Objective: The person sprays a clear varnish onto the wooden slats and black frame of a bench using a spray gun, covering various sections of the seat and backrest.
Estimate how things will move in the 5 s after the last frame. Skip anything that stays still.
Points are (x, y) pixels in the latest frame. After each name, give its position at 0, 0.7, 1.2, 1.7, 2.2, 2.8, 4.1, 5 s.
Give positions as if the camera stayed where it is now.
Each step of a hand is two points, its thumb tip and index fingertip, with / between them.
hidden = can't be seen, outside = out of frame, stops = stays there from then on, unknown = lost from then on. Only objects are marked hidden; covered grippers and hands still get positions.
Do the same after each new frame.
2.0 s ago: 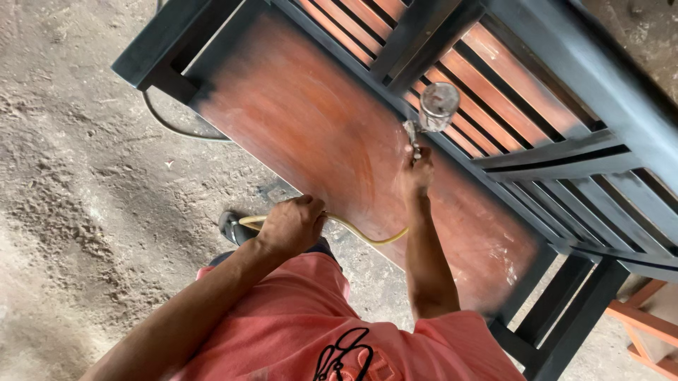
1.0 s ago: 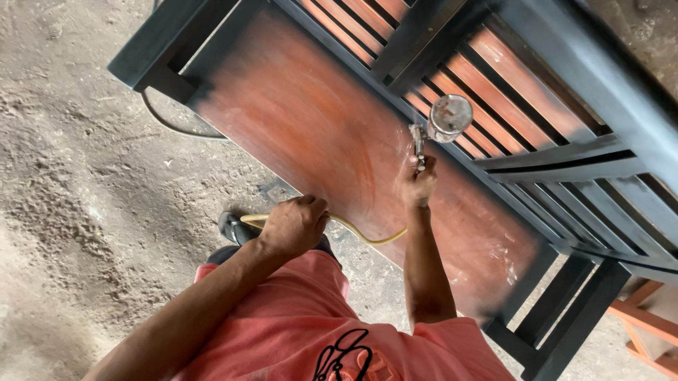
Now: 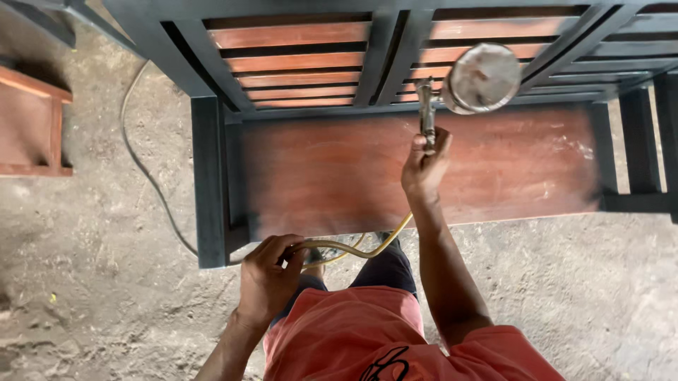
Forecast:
metal spray gun with paint cup: (462, 91) (393, 113) (442, 80) (447, 143) (419, 183) (511, 143) (445, 119) (464, 122)
yellow air hose: (352, 250) (311, 244) (336, 259) (395, 295) (464, 306) (463, 272) (440, 244) (444, 243)
left hand: (301, 248)/(299, 239) (279, 251)/(277, 243) (289, 253)/(289, 241) (387, 241)/(379, 238) (444, 241)/(458, 227) (422, 263)/(415, 248) (402, 248)/(396, 249) (408, 247)/(404, 242)
right hand: (424, 135)/(427, 131) (367, 135)/(377, 147) (396, 121)/(411, 124) (423, 192)/(423, 182) (430, 237)/(425, 220) (480, 171)/(469, 173) (428, 149)/(427, 152) (444, 148)/(440, 154)

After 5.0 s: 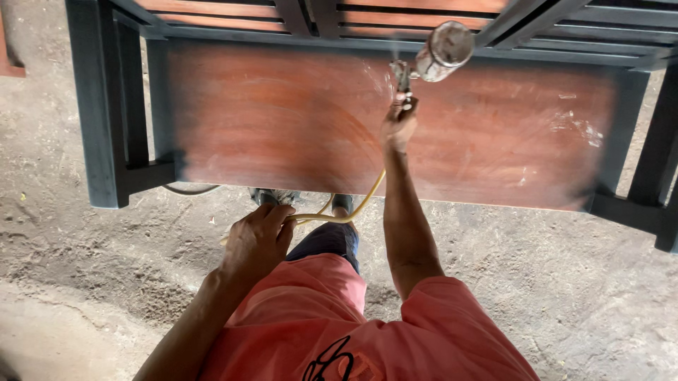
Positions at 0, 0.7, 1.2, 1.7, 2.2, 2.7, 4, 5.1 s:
metal spray gun with paint cup: (432, 61) (453, 55) (501, 57) (392, 46) (502, 83) (502, 77) (525, 69) (498, 49)
yellow air hose: (339, 219) (351, 220) (359, 222) (342, 228) (367, 217) (378, 226) (373, 221) (381, 235)
left hand: (292, 220)/(290, 213) (290, 225)/(288, 217) (298, 232)/(297, 223) (282, 234)/(282, 220) (315, 227)/(315, 218) (322, 225)/(321, 215) (314, 225)/(312, 217) (315, 227)/(316, 217)
right hand: (401, 95)/(401, 102) (420, 89)/(421, 98) (461, 84)/(458, 96) (371, 91)/(375, 92) (454, 103)/(452, 108) (464, 103)/(460, 109) (476, 93)/(473, 101) (457, 86)/(453, 98)

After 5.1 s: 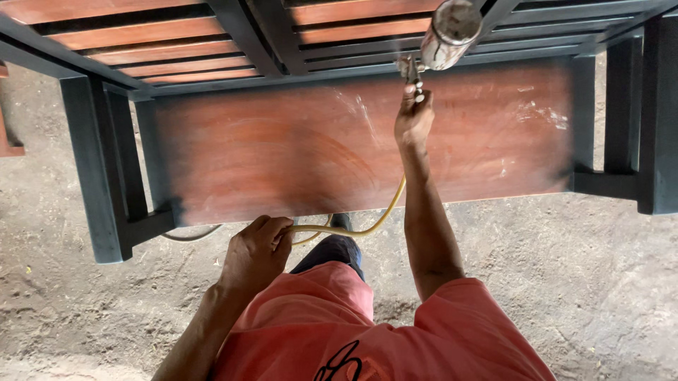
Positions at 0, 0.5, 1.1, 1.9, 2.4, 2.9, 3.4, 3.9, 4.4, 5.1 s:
metal spray gun with paint cup: (439, 49) (486, 64) (348, 64) (466, 73) (505, 56) (385, 56) (347, 46) (347, 25) outside outside
yellow air hose: (354, 233) (354, 216) (327, 232) (349, 226) (360, 223) (334, 239) (321, 245) (314, 250) (321, 264) (340, 243)
left hand: (289, 233)/(288, 223) (298, 231)/(296, 223) (274, 236)/(273, 227) (292, 238)/(290, 224) (295, 239)/(294, 227) (280, 242)/(278, 230) (257, 248)/(255, 234) (252, 245)/(251, 232) (233, 245)/(231, 234) (261, 241)/(259, 233)
right hand: (409, 87)/(411, 100) (438, 91)/(437, 98) (333, 111)/(343, 104) (428, 106)/(423, 109) (452, 92)/(450, 98) (361, 105)/(364, 102) (334, 106)/(330, 100) (322, 93)/(325, 92) (321, 38)/(322, 55) (458, 47)/(454, 57)

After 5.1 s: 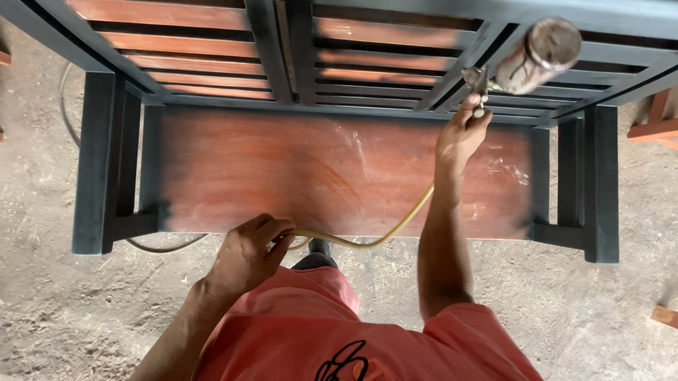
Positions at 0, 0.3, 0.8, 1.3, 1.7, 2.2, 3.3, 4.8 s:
metal spray gun with paint cup: (519, 69) (469, 80) (365, 56) (473, 66) (473, 67) (372, 42) (470, 8) (428, 37)
yellow air hose: (366, 246) (342, 242) (320, 246) (352, 235) (344, 235) (314, 240) (371, 244) (354, 236)
left hand: (290, 237)/(290, 228) (277, 236)/(274, 230) (259, 234)/(258, 223) (279, 227)/(280, 216) (265, 224)/(266, 213) (241, 227)/(241, 212) (274, 221)/(276, 209) (288, 228)/(288, 216)
right hand: (471, 97)/(462, 106) (430, 111)/(424, 114) (339, 106)/(344, 107) (432, 105)/(427, 108) (429, 103)/(426, 104) (343, 96)/(350, 98) (460, 25)/(446, 65) (399, 83)/(393, 85)

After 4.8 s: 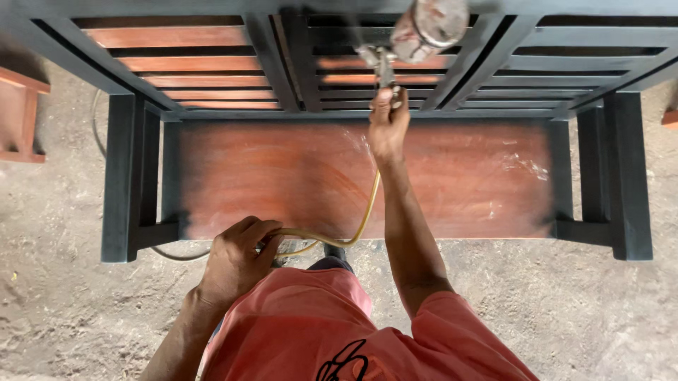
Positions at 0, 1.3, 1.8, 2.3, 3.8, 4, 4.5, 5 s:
metal spray gun with paint cup: (413, 40) (454, 92) (419, 84) (378, 79) (452, 65) (495, 73) (398, 78) (391, 79)
yellow air hose: (344, 243) (360, 243) (343, 247) (342, 251) (359, 246) (370, 241) (346, 248) (350, 251)
left hand: (279, 237)/(279, 225) (305, 235)/(305, 227) (279, 235)/(280, 225) (280, 235)/(280, 225) (285, 233)/(286, 222) (298, 233)/(301, 223) (287, 236)/(289, 227) (289, 236)/(290, 227)
right hand: (387, 88)/(382, 90) (420, 123)/(424, 129) (390, 120)/(390, 124) (354, 122)/(360, 126) (419, 104)/(419, 106) (456, 105)/(453, 115) (374, 119)/(376, 122) (367, 119)/(373, 124)

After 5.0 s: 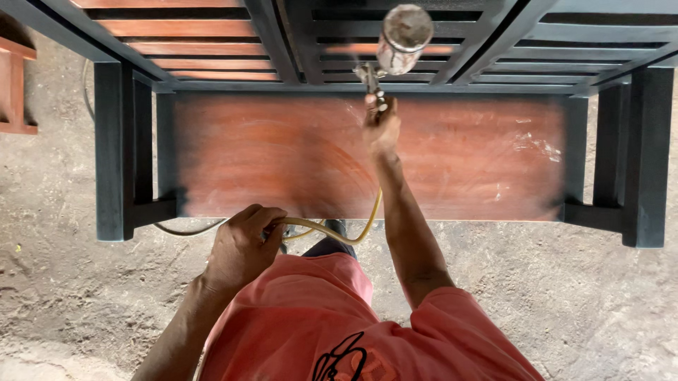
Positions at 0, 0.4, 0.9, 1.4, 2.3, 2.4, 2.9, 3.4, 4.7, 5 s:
metal spray gun with paint cup: (394, 53) (466, 57) (457, 49) (366, 54) (410, 64) (393, 66) (484, 67) (473, 69) (412, 74) (444, 70)
yellow air hose: (345, 240) (363, 234) (361, 233) (350, 234) (371, 231) (364, 230) (389, 223) (386, 222) (399, 250) (407, 240)
left hand: (282, 224)/(283, 215) (292, 224)/(293, 216) (290, 227)/(290, 216) (287, 231)/(288, 220) (311, 226)/(310, 216) (307, 224)/(306, 214) (326, 228)/(326, 219) (328, 230)/(328, 220) (347, 261)/(344, 254) (360, 253)/(354, 249)
right hand: (368, 97)/(374, 104) (432, 91)/(433, 98) (427, 85)/(426, 89) (348, 99)/(357, 102) (387, 104)/(390, 108) (372, 106)/(376, 110) (446, 100)/(446, 105) (439, 100)/(437, 106) (402, 126)/(405, 127) (417, 118)/(424, 114)

